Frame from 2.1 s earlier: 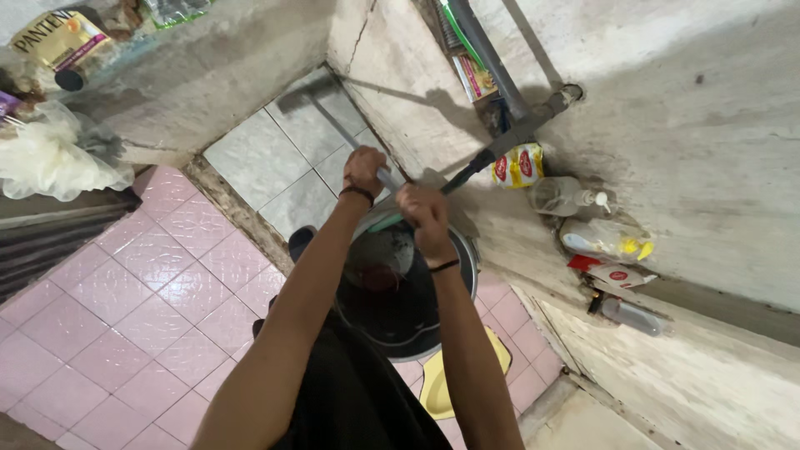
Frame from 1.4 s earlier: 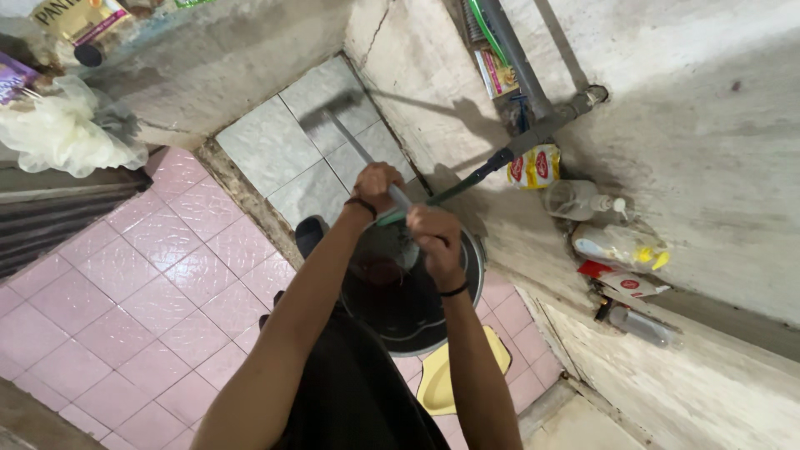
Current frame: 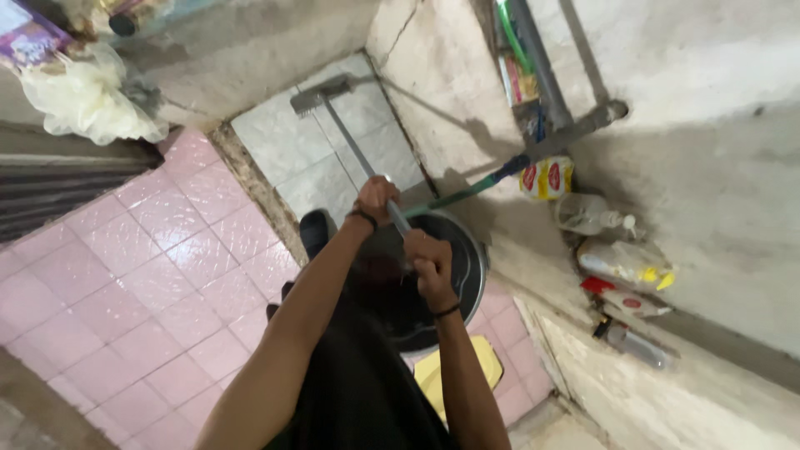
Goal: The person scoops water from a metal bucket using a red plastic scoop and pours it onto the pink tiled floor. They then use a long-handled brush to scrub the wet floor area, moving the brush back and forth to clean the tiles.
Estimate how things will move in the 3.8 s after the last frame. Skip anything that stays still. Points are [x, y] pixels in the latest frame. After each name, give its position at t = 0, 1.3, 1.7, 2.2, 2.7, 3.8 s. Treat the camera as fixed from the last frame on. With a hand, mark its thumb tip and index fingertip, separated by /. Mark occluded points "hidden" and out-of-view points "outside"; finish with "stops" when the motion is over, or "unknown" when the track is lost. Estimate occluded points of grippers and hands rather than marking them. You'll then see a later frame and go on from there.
long-handled grey scrub brush: [356, 151] [331, 169] [316, 208] [296, 244] [264, 243] [253, 265]
left hand: [392, 204]/[392, 205] [369, 206]/[361, 208] [360, 238]/[358, 237] [354, 264]/[346, 263] [323, 272]/[320, 268] [324, 283]/[318, 284]
right hand: [413, 258]/[417, 261] [373, 276]/[385, 279] [370, 315]/[378, 314] [351, 358]/[362, 358] [313, 366]/[319, 364] [305, 393]/[319, 392]

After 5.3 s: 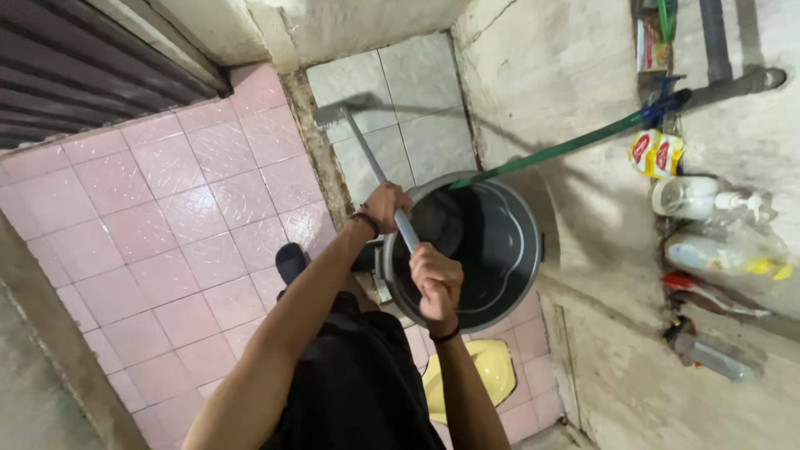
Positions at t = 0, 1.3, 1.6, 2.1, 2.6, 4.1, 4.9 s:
long-handled grey scrub brush: [372, 162] [364, 169] [347, 178] [361, 63] outside [330, 48] [330, 48]
left hand: [406, 218]/[401, 215] [399, 220]/[396, 217] [380, 223]/[378, 204] [369, 63]/[365, 42] [365, 3]/outside [423, 244]/[428, 240] [392, 230]/[392, 222]
right hand: [420, 281]/[427, 288] [395, 288]/[405, 298] [387, 240]/[386, 259] [352, 36]/outside outside [413, 256]/[409, 249] [411, 238]/[409, 238]

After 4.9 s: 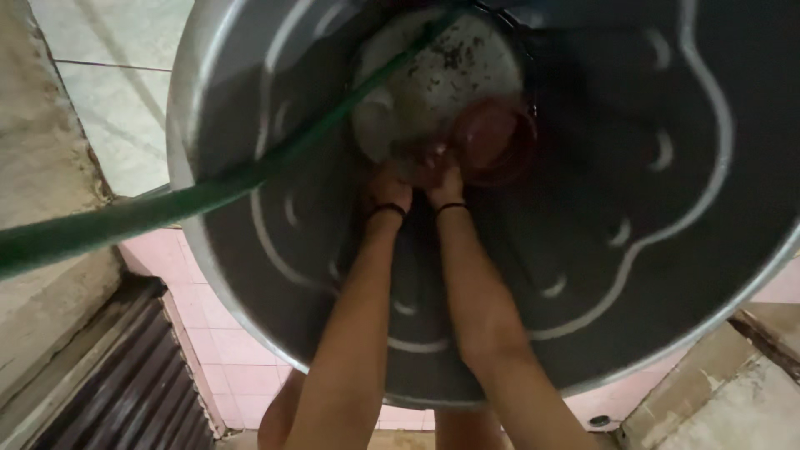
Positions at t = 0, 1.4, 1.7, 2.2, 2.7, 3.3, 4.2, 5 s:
red plastic scoop: [491, 140] [354, 318] outside outside [73, 385] outside outside [485, 110]
left hand: [405, 172]/[395, 160] [303, 325]/[289, 295] [205, 398]/[188, 380] outside outside outside outside [460, 252]/[422, 228]
right hand: [440, 138]/[437, 144] outside outside outside [159, 429]/[140, 419] outside outside [494, 172]/[507, 124]

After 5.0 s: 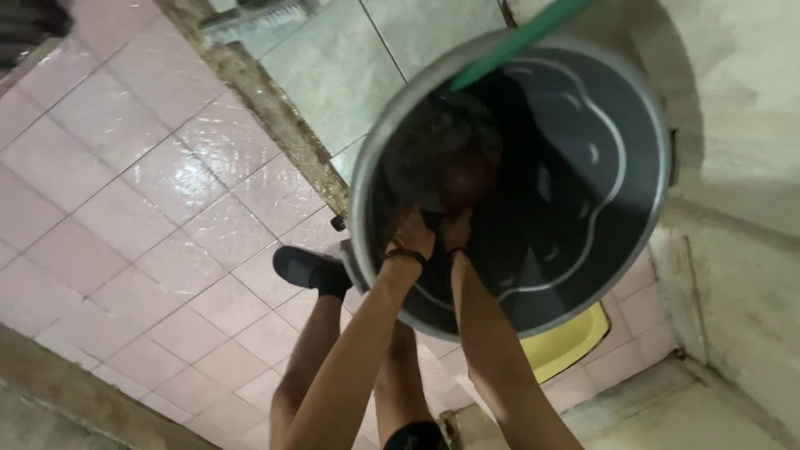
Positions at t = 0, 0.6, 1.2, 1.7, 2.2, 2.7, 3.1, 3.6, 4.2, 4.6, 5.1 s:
red plastic scoop: [464, 179] [473, 158] [344, 174] [73, 190] outside [36, 243] [438, 166] [470, 172] [440, 152] [495, 158] [212, 152]
left hand: [423, 226]/[412, 197] [431, 207]/[443, 192] [272, 210]/[275, 198] [134, 190]/[125, 184] [43, 287]/[61, 285] [141, 316]/[160, 305] [201, 263]/[228, 261] [375, 231]/[375, 224] [400, 224]/[401, 222] [350, 217]/[347, 213] [247, 242]/[244, 235]
right hand: [447, 210]/[471, 194] [465, 198]/[458, 191] [303, 269]/[313, 265] [138, 288]/[148, 288] outside [125, 325]/[127, 317] [407, 250]/[413, 235] [461, 202]/[471, 193] [441, 194]/[434, 202] [451, 229]/[450, 226] [261, 245]/[265, 248]

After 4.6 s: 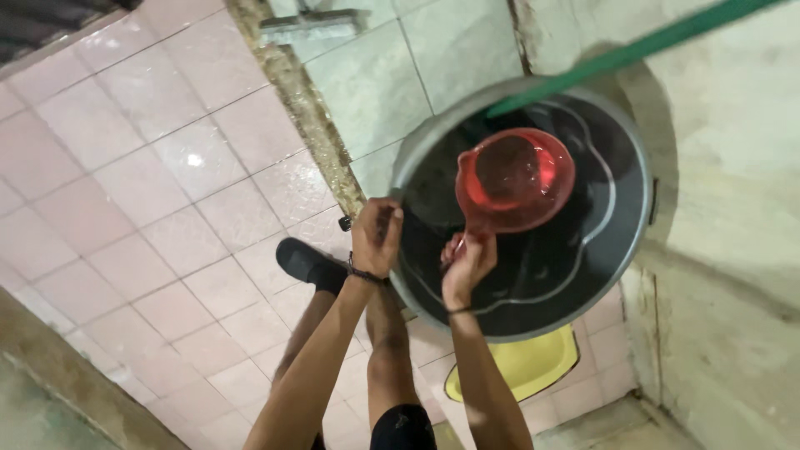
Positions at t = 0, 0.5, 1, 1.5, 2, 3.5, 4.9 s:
red plastic scoop: [514, 181] [279, 149] [244, 178] [152, 291] outside [477, 221] [423, 214]
left hand: [397, 210]/[393, 207] [285, 226]/[283, 220] [253, 312]/[250, 309] [237, 341]/[235, 338] [215, 393]/[211, 391] [288, 283]/[293, 272] outside
right hand: [471, 234]/[470, 231] [322, 222]/[325, 225] [302, 231]/[308, 229] [228, 323]/[226, 314] outside [447, 252]/[450, 251] outside

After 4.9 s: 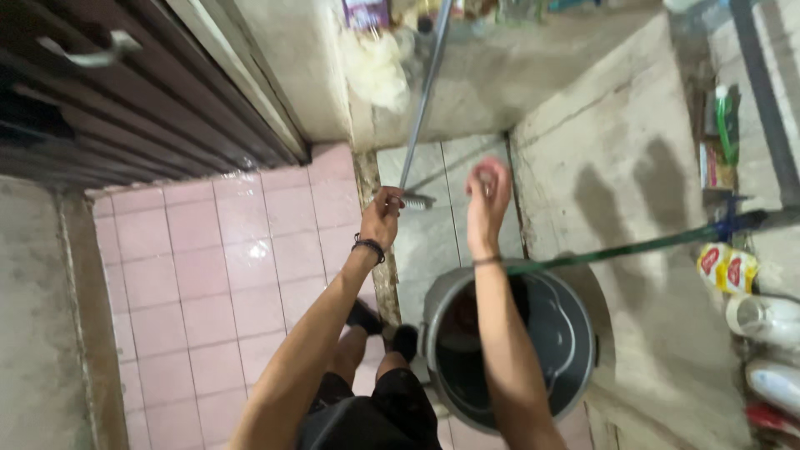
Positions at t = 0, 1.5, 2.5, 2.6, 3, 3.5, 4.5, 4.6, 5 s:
long-handled grey scrub brush: [424, 103] [333, 188] [328, 216] [324, 219] [317, 189] [299, 235] [248, 263] [240, 275] [200, 249]
left hand: [396, 201]/[402, 196] [394, 192]/[382, 210] [383, 234]/[374, 243] [376, 240]/[367, 248] [364, 211]/[356, 219] [349, 254]/[342, 261] [312, 263]/[307, 282] [305, 272]/[299, 291] [273, 231]/[273, 247]
right hand: [472, 176]/[483, 163] [383, 222]/[389, 219] [366, 263]/[377, 267] [356, 272]/[368, 276] [323, 251]/[336, 257] [303, 299]/[309, 306] [221, 321]/[235, 330] [206, 334]/[221, 344] [184, 304]/[195, 305]

